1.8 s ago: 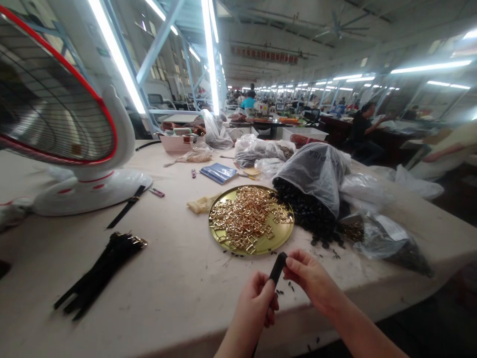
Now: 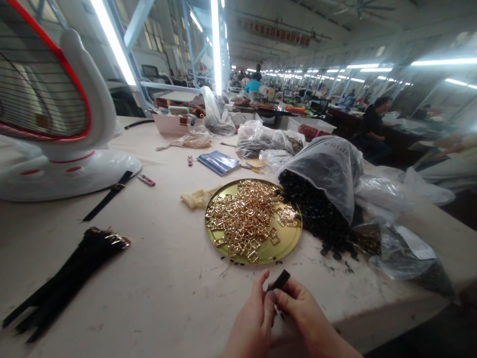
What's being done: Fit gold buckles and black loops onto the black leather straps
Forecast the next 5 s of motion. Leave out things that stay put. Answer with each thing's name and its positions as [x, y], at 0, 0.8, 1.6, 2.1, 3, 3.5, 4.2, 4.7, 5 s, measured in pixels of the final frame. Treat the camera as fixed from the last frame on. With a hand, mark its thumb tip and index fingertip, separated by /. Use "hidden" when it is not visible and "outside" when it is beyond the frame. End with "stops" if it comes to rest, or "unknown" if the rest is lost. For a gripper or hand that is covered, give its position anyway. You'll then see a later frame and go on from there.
black leather strap: [277, 285] [247, 303] outside [276, 330] [275, 313] [280, 316] [283, 328] [282, 316] [284, 299]
gold buckle: hidden [280, 264] outside [286, 288] [282, 285] [281, 320] [287, 331] [285, 311] [279, 310]
left hand: [272, 291]/[268, 275] [266, 287]/[260, 291] [294, 351]/[293, 355] [275, 307]/[284, 317] [278, 316]/[282, 314] [280, 328]/[283, 334] [289, 345]/[290, 337] [284, 330]/[286, 329] [285, 317]/[280, 327]
right hand: [274, 293]/[270, 288] [285, 267]/[285, 268] outside/[301, 355] [295, 295]/[291, 278] [290, 291]/[286, 282] [287, 335]/[281, 325] [290, 320]/[287, 319] [289, 300]/[288, 307] [282, 303]/[281, 305]

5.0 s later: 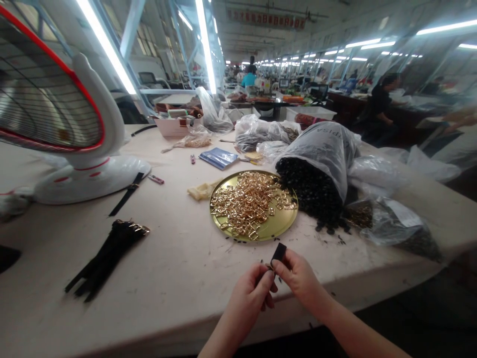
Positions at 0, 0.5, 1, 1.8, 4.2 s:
black leather strap: [276, 261] [278, 268] [284, 281] [281, 262] hidden
gold buckle: [272, 268] [278, 277] [278, 274] [278, 269] hidden
left hand: [276, 272]/[274, 281] [277, 277]/[277, 290] [288, 289]/[285, 302] [283, 274]/[281, 285] unknown
right hand: [273, 263]/[274, 266] [285, 266]/[281, 276] [288, 277]/[288, 283] [280, 263]/[283, 270] [338, 227]/[334, 221]

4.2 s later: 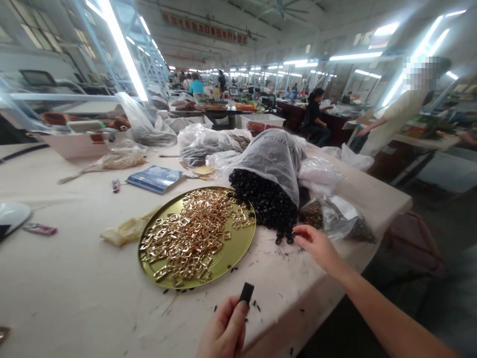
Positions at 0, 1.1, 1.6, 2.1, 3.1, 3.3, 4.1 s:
black leather strap: hidden [237, 349] [230, 336] [233, 337] outside outside outside
gold buckle: hidden hidden [231, 344] [228, 324] [266, 357] outside hidden
small black loop: [291, 238] [252, 325] [235, 324] hidden hidden hidden hidden
right hand: [297, 239]/[293, 233] [255, 320]/[256, 318] [234, 330]/[238, 320] [234, 331]/[229, 319] outside outside outside

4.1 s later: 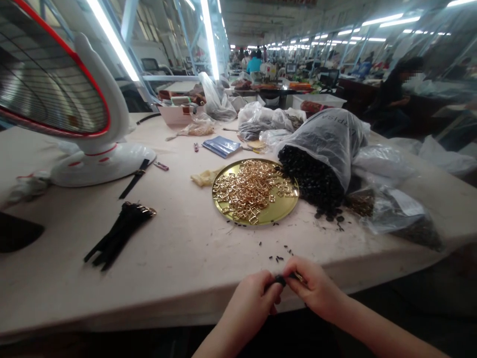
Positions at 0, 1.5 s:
black leather strap: [278, 280] [264, 315]
right hand: [288, 280]/[285, 280] [303, 297]/[300, 296]

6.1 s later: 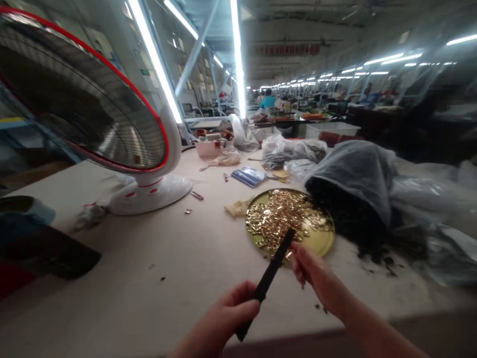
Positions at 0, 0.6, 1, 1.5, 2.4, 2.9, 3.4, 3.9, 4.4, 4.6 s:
black leather strap: [266, 282] [225, 243] [235, 244] [250, 246] [316, 320] [311, 322] [316, 330] [315, 307] [314, 314] [326, 336]
gold buckle: hidden hidden hidden hidden [335, 312] [325, 307] [332, 312] [330, 306] [333, 313] [345, 302]
left hand: [258, 302]/[261, 297] [237, 246]/[236, 247] unknown
right hand: [296, 249]/[286, 254] [301, 298]/[297, 302] [280, 268]/[277, 266] [305, 286]/[298, 274] [339, 322]/[345, 331] [331, 315]/[334, 324] [336, 315]/[340, 320] [328, 309]/[336, 324] [335, 317]/[336, 310] [352, 305]/[344, 292]

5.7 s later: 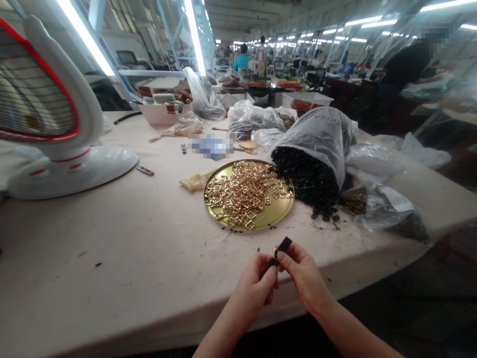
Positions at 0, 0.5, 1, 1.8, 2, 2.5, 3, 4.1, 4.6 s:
black leather strap: [273, 263] [276, 266] [281, 275] [294, 286] [303, 287] [302, 286] [301, 285] [302, 291] [298, 288]
gold buckle: [276, 254] [274, 266] [279, 274] [302, 269] [311, 268] [309, 262] [304, 264] [302, 272] [300, 269]
left hand: [280, 266]/[277, 269] [277, 270]/[275, 277] [286, 280]/[274, 285] [302, 274]/[297, 278] [310, 269]/[308, 272] [311, 266]/[310, 269] [311, 264]/[305, 273] [310, 284]/[306, 288] [307, 280]/[303, 282]
right hand: [279, 256]/[277, 254] [282, 258]/[282, 269] [286, 265]/[286, 278] [301, 250]/[304, 266] [310, 245]/[313, 263] [309, 242]/[314, 259] [305, 257]/[304, 259] [315, 299]/[303, 291] [309, 294]/[299, 287]

